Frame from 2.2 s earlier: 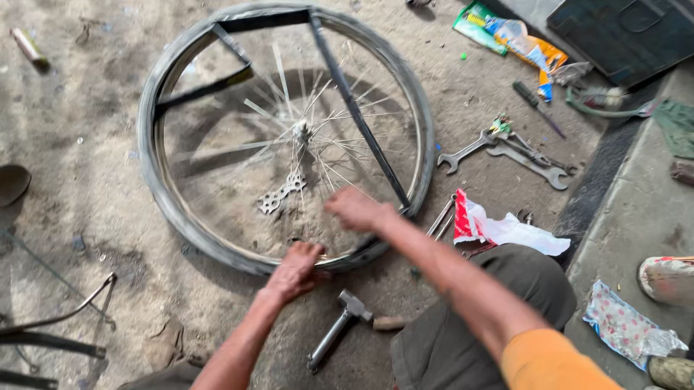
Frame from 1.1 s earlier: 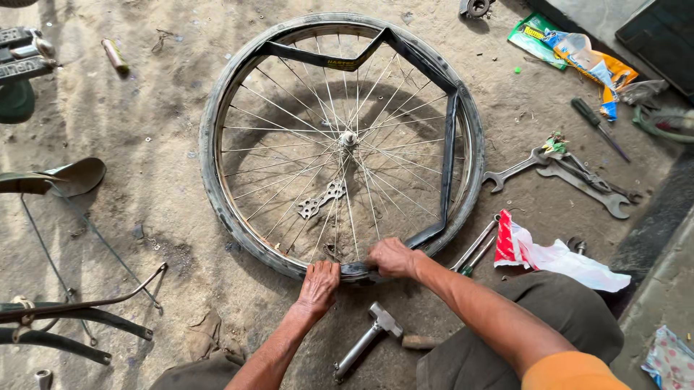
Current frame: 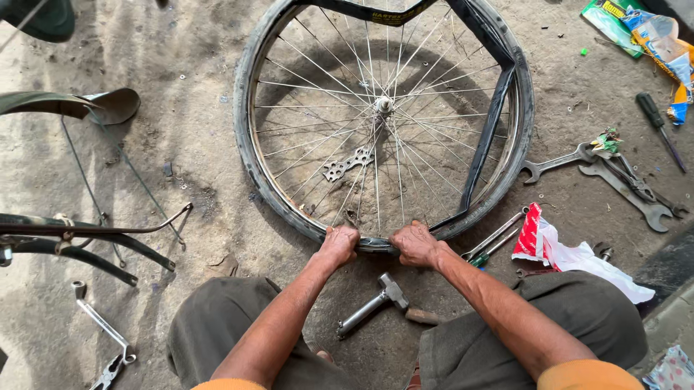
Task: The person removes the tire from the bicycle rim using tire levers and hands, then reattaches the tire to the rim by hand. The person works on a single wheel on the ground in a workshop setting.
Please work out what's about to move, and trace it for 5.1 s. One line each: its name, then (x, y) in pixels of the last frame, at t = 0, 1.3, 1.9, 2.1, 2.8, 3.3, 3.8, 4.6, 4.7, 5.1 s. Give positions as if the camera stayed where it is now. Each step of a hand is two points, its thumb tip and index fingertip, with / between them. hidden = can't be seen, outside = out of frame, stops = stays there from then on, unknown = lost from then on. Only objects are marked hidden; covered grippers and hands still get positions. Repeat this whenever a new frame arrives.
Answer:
black inner tube with yellow lettering: (497, 52) (506, 68) (516, 92) (517, 99) (514, 95) (509, 106) (509, 93) stops
left hand: (354, 254)/(356, 242) (343, 235)/(341, 230) (322, 231)/(312, 218) (364, 229)/(358, 211) (395, 248)/(399, 235) (367, 253)/(374, 239) (369, 258)/(373, 238) (390, 251)/(378, 249) (387, 245)/(385, 241) (385, 244)/(387, 241)
right hand: (407, 253)/(400, 247) (380, 247)/(378, 241) (469, 232)/(450, 214) (456, 226)/(432, 207) (446, 232)/(434, 219) (426, 233)/(425, 226) (451, 245)/(432, 228) (427, 244)/(423, 239) stops

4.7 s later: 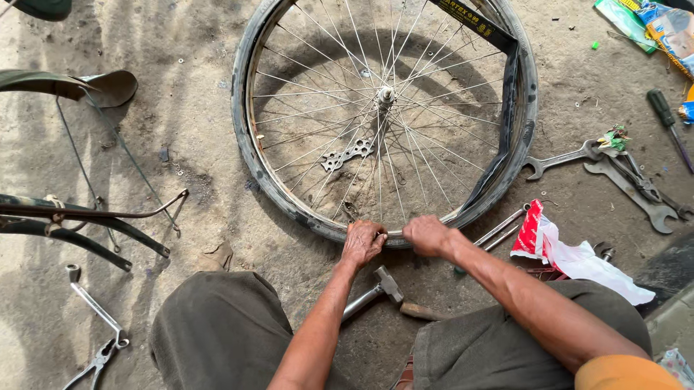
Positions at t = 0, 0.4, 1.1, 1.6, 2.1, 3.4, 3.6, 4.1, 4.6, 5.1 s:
black inner tube with yellow lettering: (510, 87) (511, 83) (506, 94) (501, 104) (495, 87) (490, 79) (488, 81) (482, 84) (485, 85) (483, 72)
left hand: (385, 237)/(383, 233) (383, 236)/(385, 233) (389, 247)/(391, 224) (396, 253)/(403, 229) (405, 254)/(406, 232) (301, 170)/(302, 180) (309, 176)/(313, 185) (300, 173)/(312, 182) (303, 172)/(309, 181) (314, 189)/(322, 199)
right hand: (419, 238)/(416, 234) (422, 235)/(419, 233) (455, 222)/(434, 218) (441, 235)/(429, 224) (452, 245)/(439, 229) (340, 219)/(339, 213) (340, 219)/(347, 218) (331, 221)/(332, 213) (341, 221)/(355, 214) (362, 230)/(376, 234)

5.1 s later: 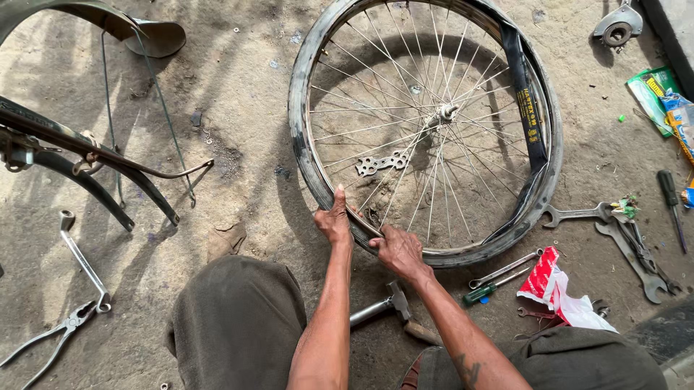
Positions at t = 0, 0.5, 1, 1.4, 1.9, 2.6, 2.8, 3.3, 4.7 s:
black inner tube with yellow lettering: (528, 114) (527, 95) (522, 74) (508, 50) (504, 47) (472, 31) (470, 30) (459, 27) (417, 23)
left hand: (339, 187)/(342, 199) (323, 122)/(309, 152) (303, 136)/(310, 167) (311, 143)/(311, 176) (325, 162)/(321, 190) (325, 156)/(322, 174) (327, 155)/(320, 175) (319, 109)/(306, 136) (308, 90)/(307, 116)
right hand: (374, 238)/(385, 245) (410, 254)/(418, 254) (437, 258)/(442, 257) (477, 257)/(473, 248) (353, 232)/(361, 218) (373, 220)/(382, 222) (335, 196)/(347, 189) (338, 210)/(348, 205) (401, 263)/(410, 253)

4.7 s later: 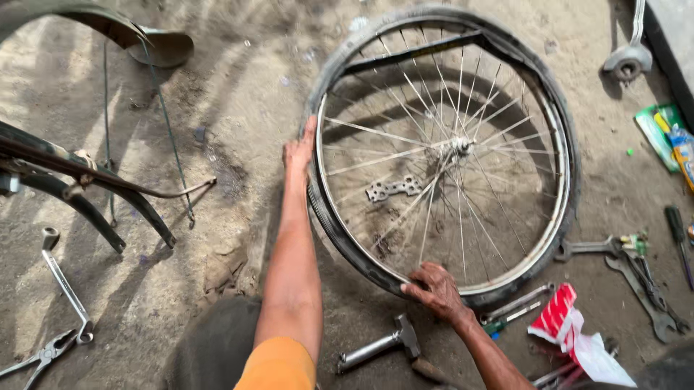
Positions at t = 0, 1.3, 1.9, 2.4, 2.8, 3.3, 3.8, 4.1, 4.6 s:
black inner tube with yellow lettering: (434, 48) (556, 117) hidden hidden hidden hidden (552, 123) (546, 178) (531, 212)
left hand: (318, 109)/(313, 134) (334, 200)/(330, 204) (339, 199)/(338, 206) (339, 201)/(335, 206) (339, 200)/(335, 207) (328, 189)/(327, 191) (316, 170)/(317, 186) (322, 202)/(324, 220) (307, 175)/(314, 203)
right hand: (405, 290)/(414, 280) (365, 251)/(361, 241) (368, 248)/(370, 246) (370, 249)/(364, 240) (360, 283)/(373, 243) (370, 284)/(381, 240) (419, 275)/(437, 290) (412, 255)/(409, 253) (344, 255)/(349, 255)

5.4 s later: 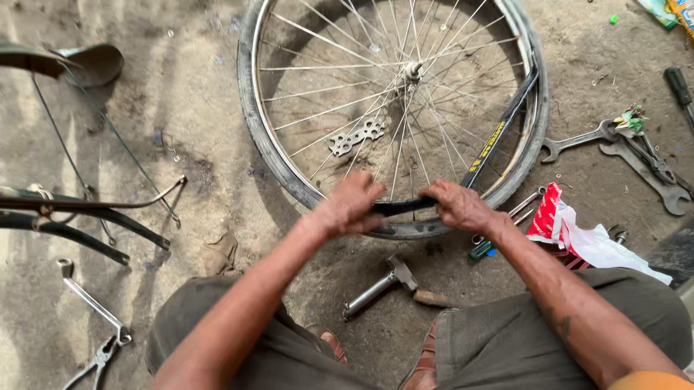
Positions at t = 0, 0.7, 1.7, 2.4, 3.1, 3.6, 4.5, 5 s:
spoked bicycle wheel with grey tire: (403, 76) (398, 77) (401, 82) (393, 79) (397, 79) (394, 77) (389, 76) (387, 78)
black inner tube with yellow lettering: (488, 149) (481, 153) (490, 139) (488, 144) (468, 160) (411, 182) hidden hidden
left hand: (379, 222)/(373, 200) (360, 220)/(364, 210) (381, 227)/(375, 210) (298, 156)/(305, 176) (273, 138)/(286, 160) (305, 94)/(292, 81) unknown
right hand: (441, 204)/(422, 195) (421, 240)/(414, 210) (381, 224)/(374, 221) (328, 208)/(328, 196) (309, 200)/(311, 183) (455, 173)/(463, 150) (433, 209)/(429, 199) (429, 208)/(427, 202)

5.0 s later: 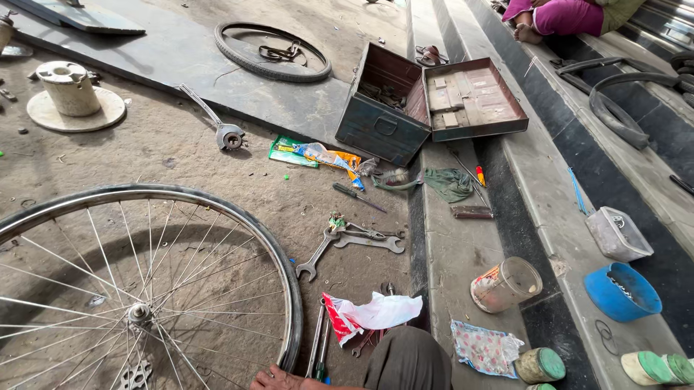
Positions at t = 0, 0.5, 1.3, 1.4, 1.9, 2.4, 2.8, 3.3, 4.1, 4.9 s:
spoked bicycle wheel with grey tire: (137, 319) (125, 324) (132, 333) (132, 333) (126, 309) (109, 318) (142, 347) (151, 353) (150, 361) (153, 358)
right hand: outside/(255, 389) outside outside outside outside (272, 377)/(256, 354) outside/(284, 389) outside/(289, 382) outside/(301, 386) outside/(312, 386)

